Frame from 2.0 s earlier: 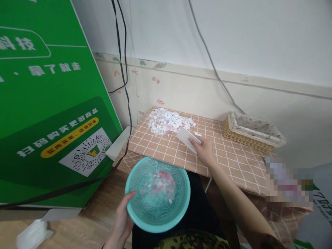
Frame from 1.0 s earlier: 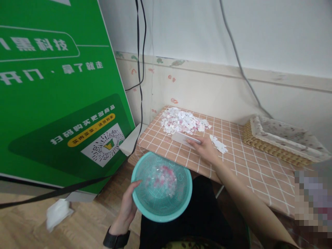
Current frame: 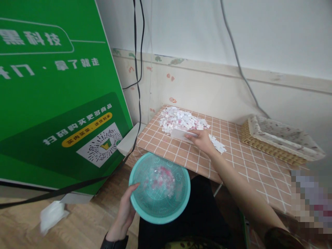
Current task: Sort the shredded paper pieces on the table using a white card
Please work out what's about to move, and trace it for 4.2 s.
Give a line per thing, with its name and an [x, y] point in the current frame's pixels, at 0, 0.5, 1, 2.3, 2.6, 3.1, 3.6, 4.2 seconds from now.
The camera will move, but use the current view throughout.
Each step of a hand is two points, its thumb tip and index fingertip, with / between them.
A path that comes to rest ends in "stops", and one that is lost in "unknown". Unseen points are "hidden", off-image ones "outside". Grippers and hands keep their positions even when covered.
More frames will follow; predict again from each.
white card: [182, 136] [181, 148] [180, 153] [184, 146] [189, 137] [190, 137] [188, 149] [179, 153]
right hand: [186, 135]/[184, 134] [187, 149]/[182, 147] [187, 157]/[182, 153] [190, 148]/[185, 145] [196, 141]/[192, 137] [196, 141]/[192, 137] [199, 154]/[189, 149] [181, 165]/[173, 155]

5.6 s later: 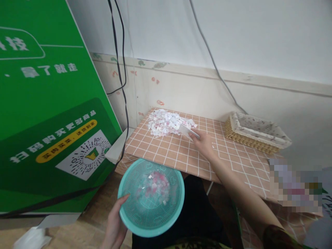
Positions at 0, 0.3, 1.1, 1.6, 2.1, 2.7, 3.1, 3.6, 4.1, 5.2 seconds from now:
white card: [188, 132] [185, 133] [181, 132] [180, 129] [177, 131] [177, 134] [175, 136] [175, 138] [177, 139] [170, 144]
right hand: [191, 134]/[189, 129] [189, 134]/[186, 130] [183, 130]/[181, 128] [183, 128]/[180, 126] [180, 129]/[178, 129] [180, 132]/[178, 132] [179, 134]/[177, 135] [177, 135]/[176, 137] [179, 135]/[178, 136] [174, 139]/[173, 140]

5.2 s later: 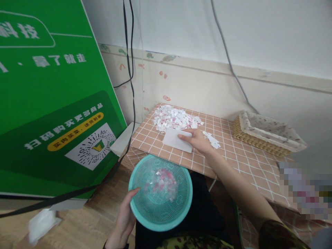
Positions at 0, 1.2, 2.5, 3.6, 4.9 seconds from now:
teal plastic colander: [160, 192] [161, 193] [162, 193] [163, 192] [163, 184]
white card: [177, 140] [192, 136] [183, 132] [189, 147] [181, 156]
left hand: [140, 188]/[141, 187] [140, 189]/[142, 187] [141, 189]/[142, 187] [141, 188]/[144, 186] [140, 178]/[143, 177]
right hand: [181, 135]/[180, 137] [196, 134]/[194, 131] [186, 131]/[183, 131] [194, 148]/[190, 146] [187, 157]/[182, 154]

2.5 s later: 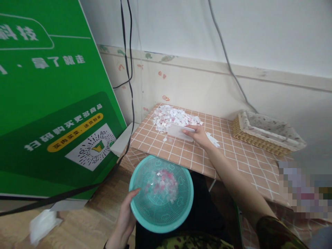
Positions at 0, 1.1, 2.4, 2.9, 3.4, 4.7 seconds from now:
teal plastic colander: [161, 193] [162, 192] [162, 184] [159, 185] stops
white card: [181, 132] [187, 147] [180, 156] [182, 142] [182, 148] [176, 149]
left hand: [140, 190]/[141, 188] [140, 189]/[143, 186] [139, 178]/[142, 177] [136, 181]/[140, 178] [135, 182]/[138, 180] [135, 182]/[138, 181]
right hand: [184, 131]/[182, 131] [193, 148]/[189, 145] [185, 157]/[180, 154] [187, 141]/[184, 140] [187, 149]/[183, 147] [182, 149]/[178, 146]

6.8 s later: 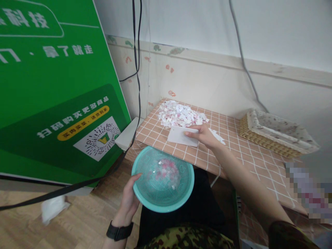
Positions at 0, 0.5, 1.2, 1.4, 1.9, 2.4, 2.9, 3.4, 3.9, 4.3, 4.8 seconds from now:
white card: [183, 136] [188, 139] [191, 145] [192, 142] [186, 142] [188, 141] [190, 139] [188, 137] [187, 139] [185, 136] [191, 141]
right hand: [187, 134]/[186, 135] [192, 142]/[188, 138] [199, 152]/[191, 148] [202, 145]/[194, 141] [193, 144]/[187, 141] [196, 144]/[189, 141] [194, 138]/[191, 134] [193, 139]/[188, 136] [192, 139]/[188, 137] [191, 138]/[186, 135] [197, 141]/[193, 140]

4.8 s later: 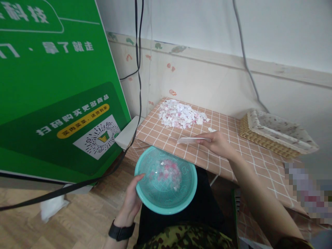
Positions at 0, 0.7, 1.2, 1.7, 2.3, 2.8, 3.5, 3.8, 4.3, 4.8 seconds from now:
white card: [192, 140] [197, 141] [200, 142] [200, 142] [196, 137] [200, 142] [199, 143] [194, 145] [199, 144] [193, 146]
small white paper scrap: [177, 140] [182, 143] [183, 142] [183, 142] [182, 138] [181, 139] [181, 139] [181, 140] [185, 139] hidden
right hand: [199, 141]/[194, 139] [202, 139]/[198, 138] [204, 140]/[200, 138] [204, 142]/[200, 138] [201, 136]/[197, 133] [204, 140]/[201, 138] [204, 143]/[202, 139] [200, 146]/[196, 142] [204, 145]/[200, 140] [198, 147]/[194, 142]

